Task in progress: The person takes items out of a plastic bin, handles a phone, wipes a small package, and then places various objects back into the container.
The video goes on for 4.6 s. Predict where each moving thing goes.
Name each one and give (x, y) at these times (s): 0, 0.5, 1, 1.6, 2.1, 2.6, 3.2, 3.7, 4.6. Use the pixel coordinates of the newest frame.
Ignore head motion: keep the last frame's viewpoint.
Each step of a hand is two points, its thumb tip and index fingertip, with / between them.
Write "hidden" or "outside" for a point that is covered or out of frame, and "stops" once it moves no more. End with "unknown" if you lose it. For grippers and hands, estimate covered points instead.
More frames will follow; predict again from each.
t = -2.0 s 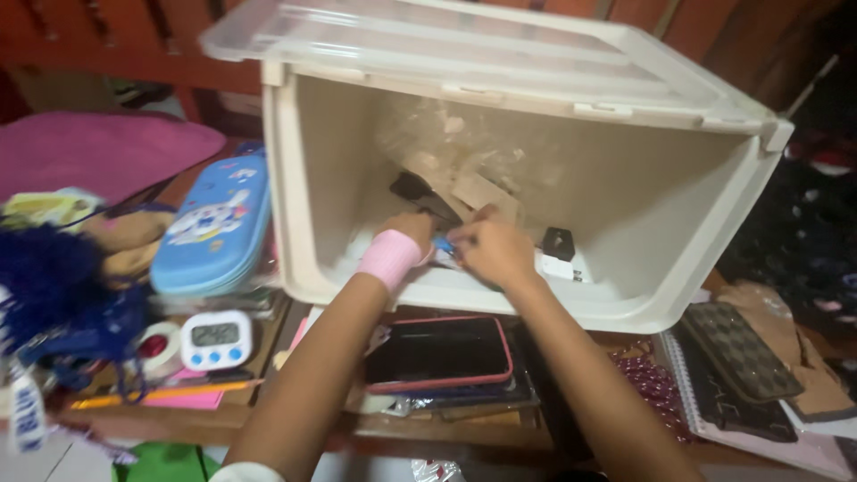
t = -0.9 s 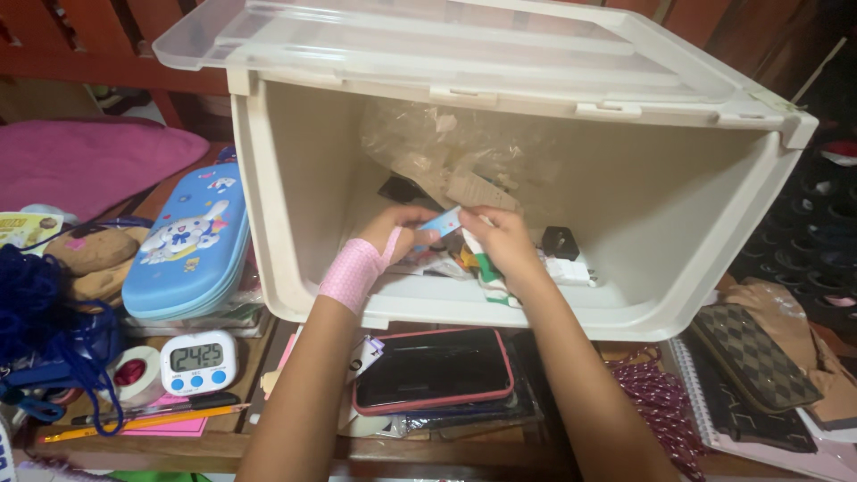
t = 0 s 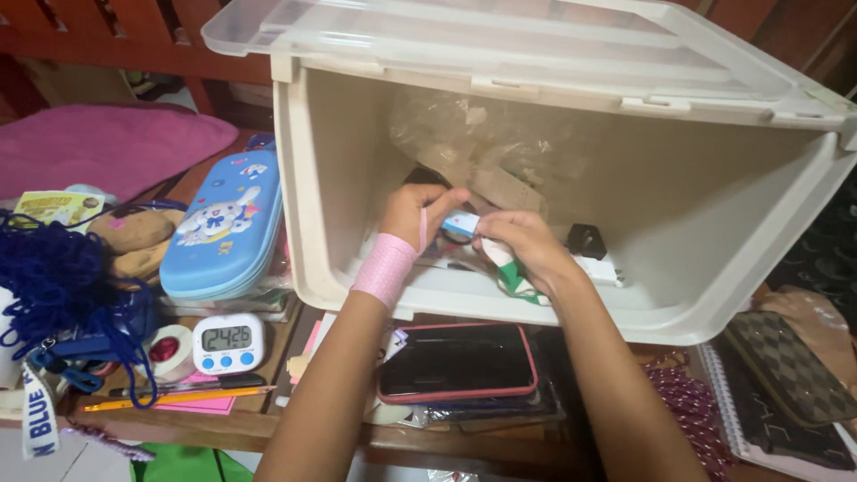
small blue and white box: (461, 225) (462, 233) (462, 231) (464, 222) (477, 209) (479, 216) (465, 219) stops
left hand: (465, 194)/(455, 208) (475, 204)/(460, 211) (470, 196)/(460, 208) (460, 190)/(459, 205) (484, 226)/(477, 199) (477, 222)/(482, 206) (475, 226)/(480, 209) (468, 219)/(483, 214) (455, 210)/(469, 199)
right hand: (483, 225)/(474, 234) (481, 234)/(475, 244) (482, 234)/(476, 244) (477, 222)/(459, 233) (499, 211)/(480, 217) (497, 216)/(477, 232) (485, 216)/(474, 237) (489, 226)/(478, 248) (483, 237)/(473, 247)

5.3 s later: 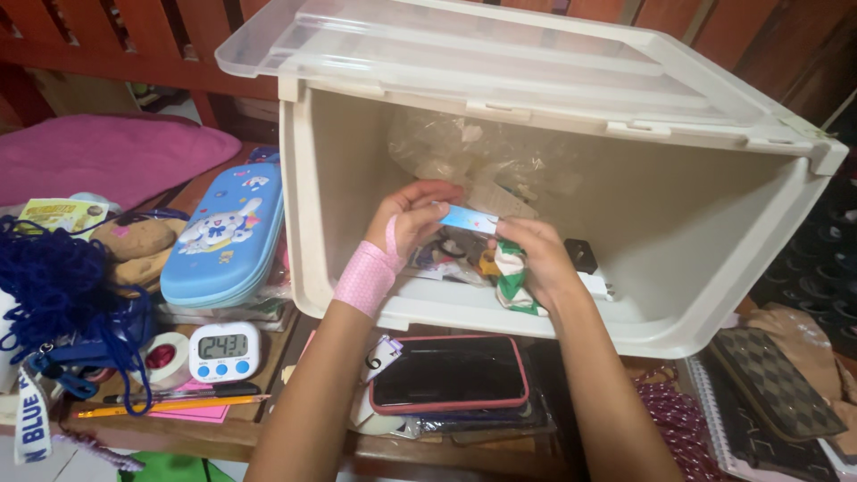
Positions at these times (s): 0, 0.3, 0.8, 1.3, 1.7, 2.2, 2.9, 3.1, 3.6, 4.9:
small blue and white box: (469, 220) (470, 219) (482, 239) (470, 226) (466, 236) (464, 237) (416, 400) (403, 421) outside (627, 450)
green and white striped cloth: (513, 276) (517, 275) (520, 275) (516, 251) (492, 239) (493, 243) (437, 446) (427, 473) outside outside
left hand: (443, 209)/(450, 187) (436, 198)/(452, 178) (462, 241)/(477, 229) (456, 231)/(465, 223) (456, 235)/(466, 226) (456, 242)/(464, 226) (412, 404)/(410, 381) (399, 449)/(401, 418) outside/(433, 477) (597, 427)/(581, 416)
right hand: (503, 225)/(493, 231) (507, 226)/(499, 232) (512, 217)/(501, 221) (525, 217)/(537, 198) (485, 232)/(488, 217) (493, 223)/(497, 207) (469, 383)/(454, 357) (438, 431)/(420, 403) outside/(448, 459) (678, 441)/(667, 392)

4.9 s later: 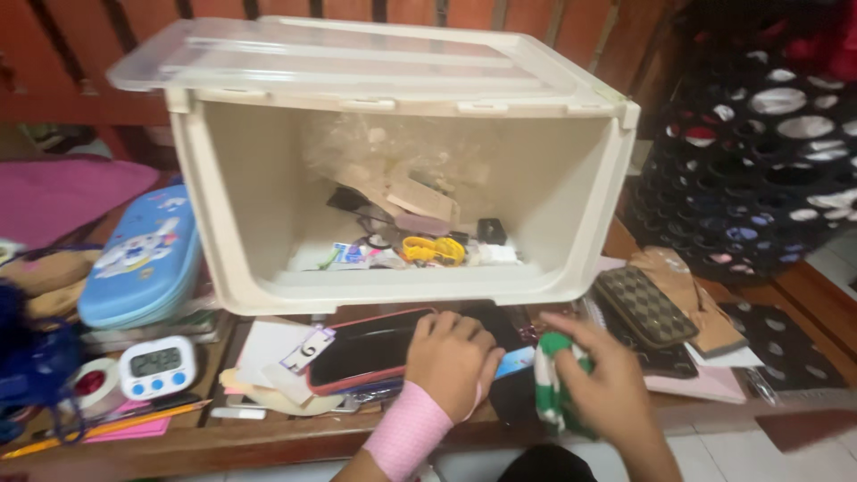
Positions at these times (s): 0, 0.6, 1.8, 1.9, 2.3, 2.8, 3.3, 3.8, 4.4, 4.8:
small blue and white box: (516, 361) (485, 362) stops
green and white striped cloth: (558, 382) (417, 235) (397, 238) (398, 247) (379, 305) (318, 442) (351, 467) stops
purple star keychain clip: hidden hidden (352, 211) (348, 224) (327, 308) (315, 394) (335, 411) (333, 407) (327, 415) (285, 426)
left hand: (496, 353)/(485, 348) (329, 231)/(335, 227) (336, 209)/(344, 215) (330, 225)/(343, 228) (307, 309)/(325, 306) (310, 400)/(320, 387) (328, 427)/(339, 419) (317, 423)/(328, 416) (320, 432)/(325, 422) (273, 441)/(279, 427)
right hand: (556, 349)/(546, 315) (358, 208)/(362, 208) (367, 212)/(362, 207) (366, 226)/(362, 221) (346, 296)/(348, 285) (331, 388)/(314, 365) (344, 415)/(338, 409) (340, 421)/(340, 419) (340, 418)/(339, 425) (346, 408)/(342, 412)

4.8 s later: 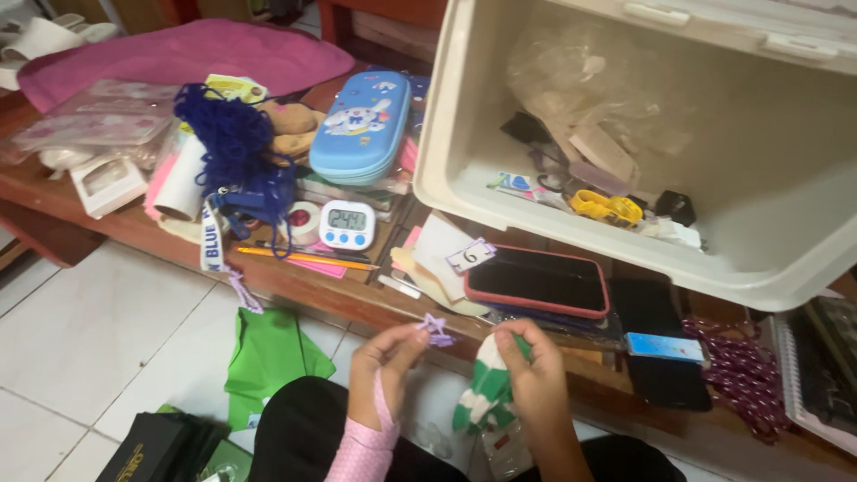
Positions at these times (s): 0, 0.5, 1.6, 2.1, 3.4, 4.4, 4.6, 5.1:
green and white striped cloth: (487, 386) (421, 382) (238, 460) outside hidden hidden hidden hidden
purple star keychain clip: (435, 329) (384, 355) outside hidden hidden hidden hidden hidden
crumpled clear plastic bag: (597, 86) (597, 86) (597, 86) (597, 86) (597, 86) (584, 167) (616, 236) (524, 305)
left hand: (424, 338)/(429, 329) (373, 358)/(376, 345) outside (108, 473)/(95, 467) (542, 155)/(511, 107) (541, 170)/(543, 156) (575, 192)/(559, 142) (461, 300)/(452, 260)
right hand: (494, 335)/(487, 338) (391, 373)/(390, 354) outside (176, 465)/(170, 454) (651, 184)/(652, 162) (636, 173)/(621, 161) (679, 218)/(629, 198) (576, 373)/(610, 262)

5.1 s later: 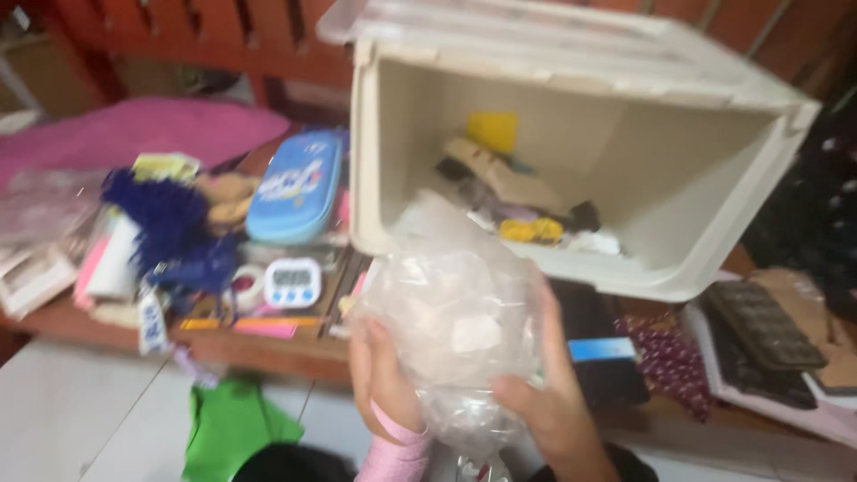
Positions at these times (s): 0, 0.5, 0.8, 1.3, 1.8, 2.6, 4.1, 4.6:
green and white striped cloth: hidden (402, 466) outside outside outside (583, 249) (526, 312) (518, 302)
crumpled clear plastic bag: (455, 325) (343, 404) (267, 447) (170, 423) (139, 417) (183, 382) stops
white press-on nails box: (520, 189) (520, 189) (520, 189) (520, 189) (524, 185) (531, 178) (476, 316) (490, 350)
left hand: (403, 330)/(392, 295) (271, 447)/(244, 414) outside/(218, 424) (181, 433)/(91, 444) (188, 420)/(143, 405) (511, 183)/(509, 163) (424, 350)/(437, 327) (442, 378)/(459, 358)
right hand: (505, 378)/(523, 278) (364, 397)/(365, 369) (284, 449)/(278, 429) (224, 451)/(231, 423) (245, 454)/(240, 439) (557, 202)/(558, 191) (452, 343)/(441, 320) (527, 334)/(521, 295)

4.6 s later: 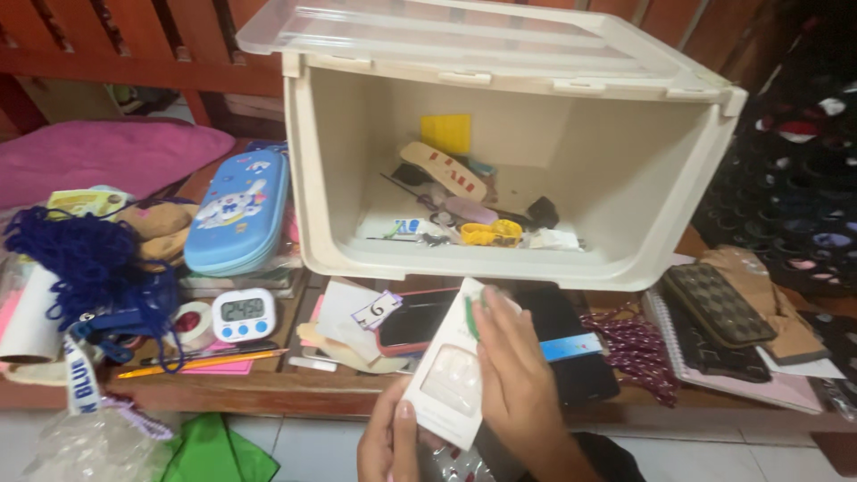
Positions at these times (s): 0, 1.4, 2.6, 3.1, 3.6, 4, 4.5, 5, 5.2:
green and white striped cloth: (474, 317) (658, 348) (482, 196) (490, 198) (467, 373) (412, 317) (441, 363) (523, 374) (553, 378)
white press-on nails box: (455, 364) (568, 333) stops
packaged card of hair bows: (443, 170) (443, 170) (437, 164) (402, 144) (437, 337) (421, 387) (419, 402) (479, 403) (449, 383)
left hand: (403, 403)/(422, 377) (526, 386)/(520, 367) (442, 164)/(439, 168) (408, 159)/(405, 148) (420, 371)/(397, 321) (416, 424)/(431, 365) (380, 448)/(412, 379) (468, 480)/(460, 401) (444, 454)/(435, 393)
right hand: (485, 351)/(476, 310) (635, 345)/(647, 316) (467, 192)/(467, 179) (484, 187)/(482, 169) (491, 401)/(468, 376) (431, 366)/(413, 305) (414, 441)/(434, 373) (496, 391)/(490, 371) (541, 393)/(545, 356)

